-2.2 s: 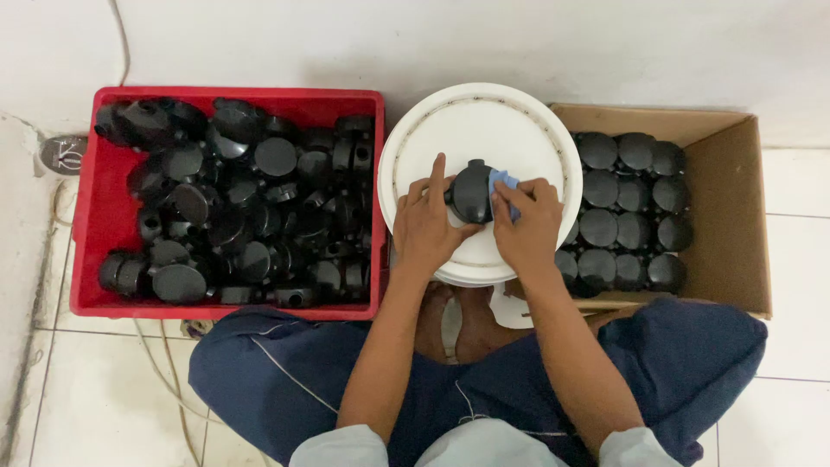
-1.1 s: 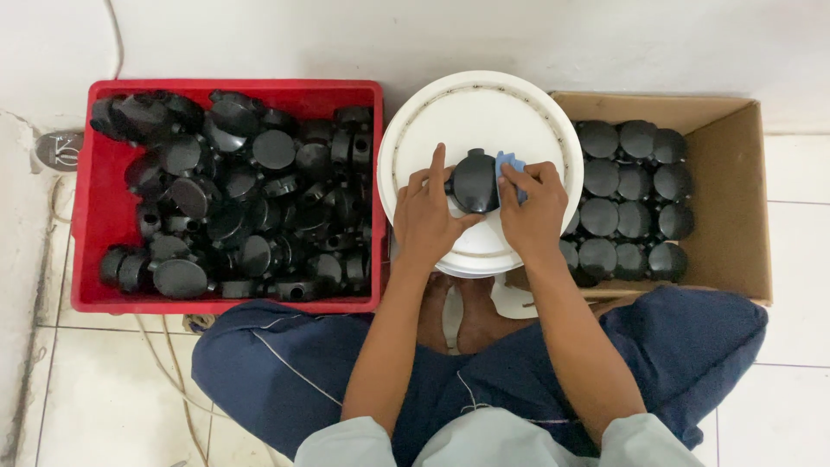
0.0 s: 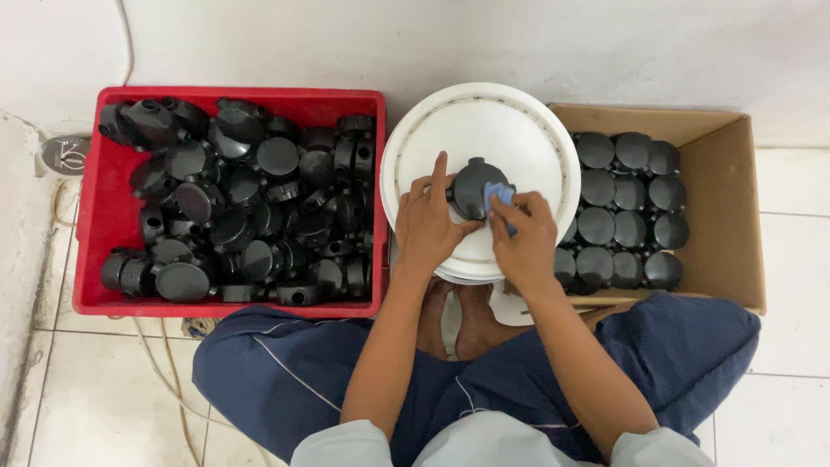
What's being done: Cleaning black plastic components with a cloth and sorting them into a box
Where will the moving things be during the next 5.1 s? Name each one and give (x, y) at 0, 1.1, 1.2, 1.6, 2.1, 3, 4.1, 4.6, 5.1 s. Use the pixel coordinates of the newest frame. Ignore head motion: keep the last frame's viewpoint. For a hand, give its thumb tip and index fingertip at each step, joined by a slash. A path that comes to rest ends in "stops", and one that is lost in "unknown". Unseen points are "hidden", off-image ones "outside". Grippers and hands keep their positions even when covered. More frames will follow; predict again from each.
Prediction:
small blue cloth: (499, 201) (476, 172) (485, 164) (518, 196) (507, 196) (512, 195) (515, 189) (527, 206) (524, 203)
left hand: (482, 225)/(442, 153) (458, 220)/(441, 153) (470, 226)/(441, 154) (486, 223)/(463, 166) (472, 215)/(460, 176) (469, 209)/(457, 180) (478, 205)/(465, 179) (475, 191)/(470, 166) (480, 192)/(480, 168)
right hand: (493, 214)/(492, 197) (470, 193)/(467, 179) (481, 177)/(480, 166) (514, 204)/(513, 190) (499, 204)/(502, 189) (507, 196)/(504, 185) (520, 185)/(516, 174) (532, 195)/(532, 192) (520, 200)/(522, 189)

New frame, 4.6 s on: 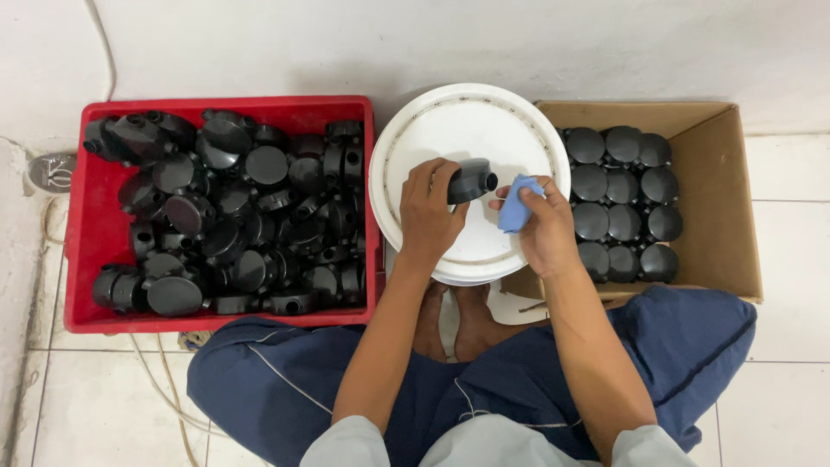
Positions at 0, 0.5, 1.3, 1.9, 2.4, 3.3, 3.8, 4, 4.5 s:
round black plastic junction box: (468, 182) (472, 182) (475, 185) (482, 192) (483, 194) (485, 185) (487, 191) (486, 193) (482, 198)
small blue cloth: (517, 204) (513, 201) (522, 195) (509, 193) (511, 185) (530, 189) (527, 225) (527, 214) (506, 185)
left hand: (465, 191)/(458, 166) (469, 191)/(469, 167) (472, 194)/(472, 171) (485, 200)/(474, 171) (487, 200)/(481, 170) (481, 199)/(481, 165) (483, 200)/(494, 179) (483, 204)/(491, 179) (484, 209)/(489, 182)
right hand: (522, 192)/(521, 189) (510, 197)/(511, 187) (527, 204)/(502, 198) (499, 196)/(512, 185) (511, 182)/(512, 178) (528, 186)/(531, 178) (522, 203)/(511, 206) (532, 217)/(512, 203) (508, 186)/(512, 178)

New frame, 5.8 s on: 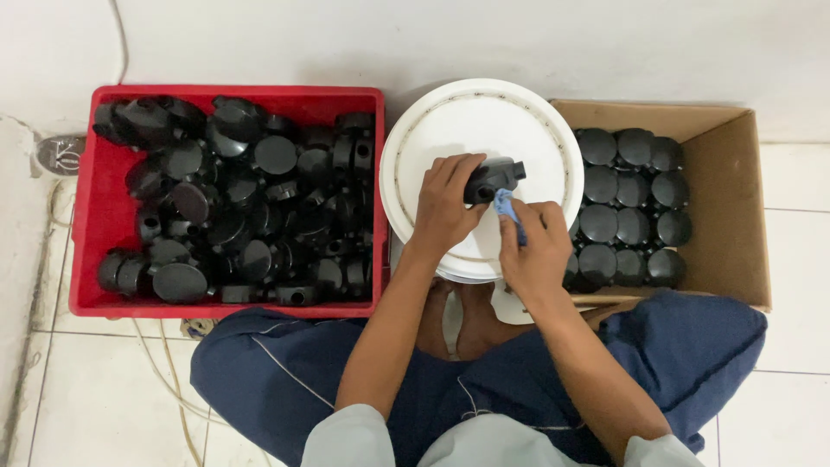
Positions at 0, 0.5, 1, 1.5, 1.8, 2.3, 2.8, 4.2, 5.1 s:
round black plastic junction box: (490, 180) (488, 187) (483, 184) (479, 194) stops
small blue cloth: (508, 213) (515, 225) (527, 219) (532, 216) (517, 229) (515, 230) (505, 235) (509, 236) (512, 243)
left hand: (484, 198)/(484, 156) (487, 190)/(496, 172) (458, 190)/(490, 167) (504, 224)/(496, 192) (507, 212)/(508, 210) (512, 233)/(506, 217) (496, 212)/(497, 215) (495, 235)/(495, 214) (498, 236)/(484, 215)
right hand: (507, 212)/(511, 202) (512, 215)/(510, 207) (533, 215)/(545, 200) (556, 214)/(552, 208) (516, 234)/(514, 222) (520, 232)/(530, 226) (521, 232)/(522, 217) (521, 242)/(529, 244) (511, 239)/(509, 234)

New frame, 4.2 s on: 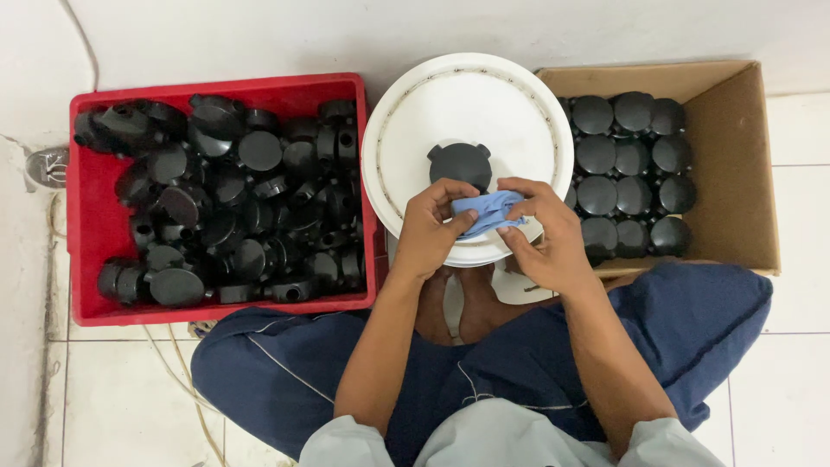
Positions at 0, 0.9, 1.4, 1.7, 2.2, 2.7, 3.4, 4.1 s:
round black plastic junction box: (460, 169) (460, 169) (459, 171) (468, 176) (473, 180) (461, 184) (476, 178) (467, 174)
small blue cloth: (489, 213) (493, 220) (515, 196) (505, 188) (493, 176) (482, 178) (492, 182) (492, 174)
left hand: (477, 212)/(475, 191) (479, 214)/(464, 192) (447, 205)/(457, 160) (472, 202)/(452, 161) (463, 205)/(461, 158) (466, 202)/(451, 163) (477, 201)/(467, 153) (476, 208)/(451, 144)
right hand: (500, 218)/(507, 219) (492, 216)/(490, 211) (521, 186)/(520, 186) (510, 183)/(513, 181) (508, 180)/(500, 164) (493, 182)/(473, 176) (496, 192)/(473, 185) (499, 167)/(505, 162)

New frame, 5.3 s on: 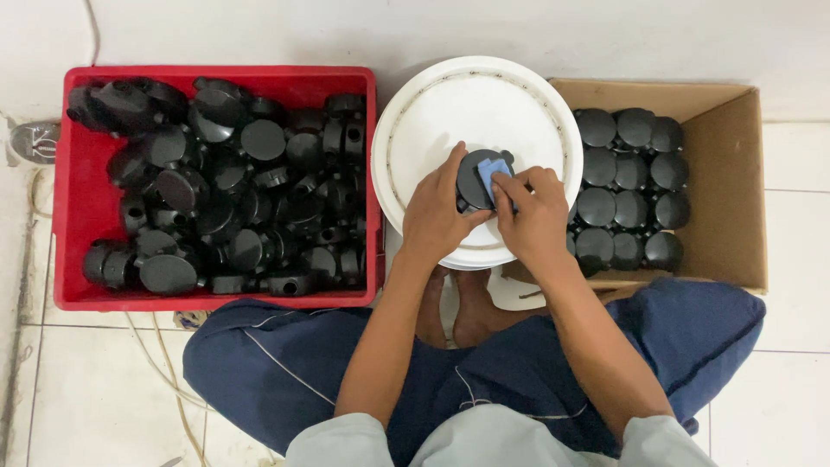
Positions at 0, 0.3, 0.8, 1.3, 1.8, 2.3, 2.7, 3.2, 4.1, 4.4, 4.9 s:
round black plastic junction box: (484, 179) (478, 180) (478, 178) (481, 177) (482, 178) (482, 178) (477, 182) (475, 184) (496, 183) (493, 169) (461, 178)
small blue cloth: (495, 179) (480, 166) (469, 176) (469, 186) (478, 188) (470, 187) (476, 155) (470, 151) (525, 157) (483, 185) (521, 166)
left hand: (484, 217)/(459, 145) (486, 217)/(451, 140) (482, 212)/(431, 135) (482, 214)/(426, 137) (484, 216)/(429, 134) (478, 215)/(428, 135) (488, 213)/(430, 134) (490, 213)/(436, 133) (461, 180)/(493, 173) (454, 180)/(479, 175) (422, 185)/(456, 164)
right hand: (499, 185)/(493, 176) (482, 175)/(479, 168) (473, 187)/(466, 180) (475, 199)/(467, 194) (480, 196)/(477, 193) (474, 202)/(471, 198) (480, 172)/(475, 165) (475, 169)/(469, 160) (532, 159)/(527, 146) (490, 198)/(485, 185) (532, 170)/(525, 160)

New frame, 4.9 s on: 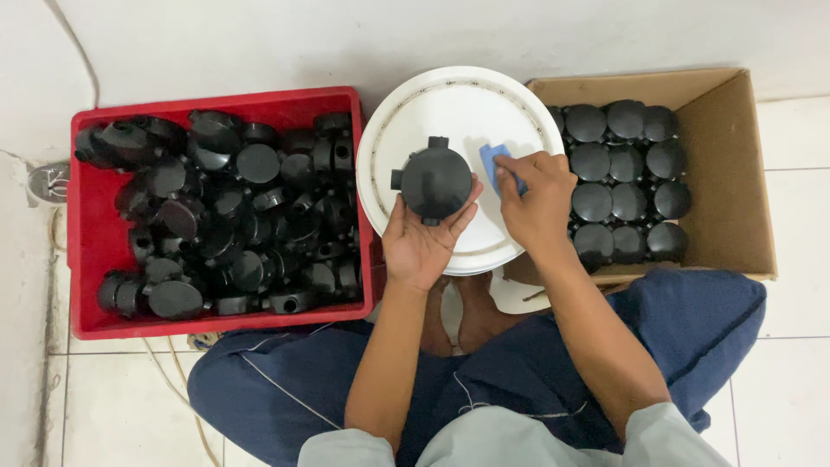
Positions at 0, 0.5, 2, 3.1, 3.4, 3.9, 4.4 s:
round black plastic junction box: (436, 183) (460, 186) (661, 173) (636, 160) (640, 156) (615, 161) (615, 161)
small blue cloth: (498, 166) (501, 188) stops
left hand: (397, 194)/(427, 171) (423, 197)/(445, 171) (642, 173)/(626, 164) (629, 181)/(616, 172) (629, 177)/(617, 169) (691, 103)/(669, 94) (546, 22)/(525, 5)
right hand: (505, 169)/(497, 161) (505, 193)/(507, 168) (681, 178)/(688, 170) (643, 162)/(657, 159) (650, 160)/(669, 160) (732, 106)/(751, 86) (552, 32)/outside

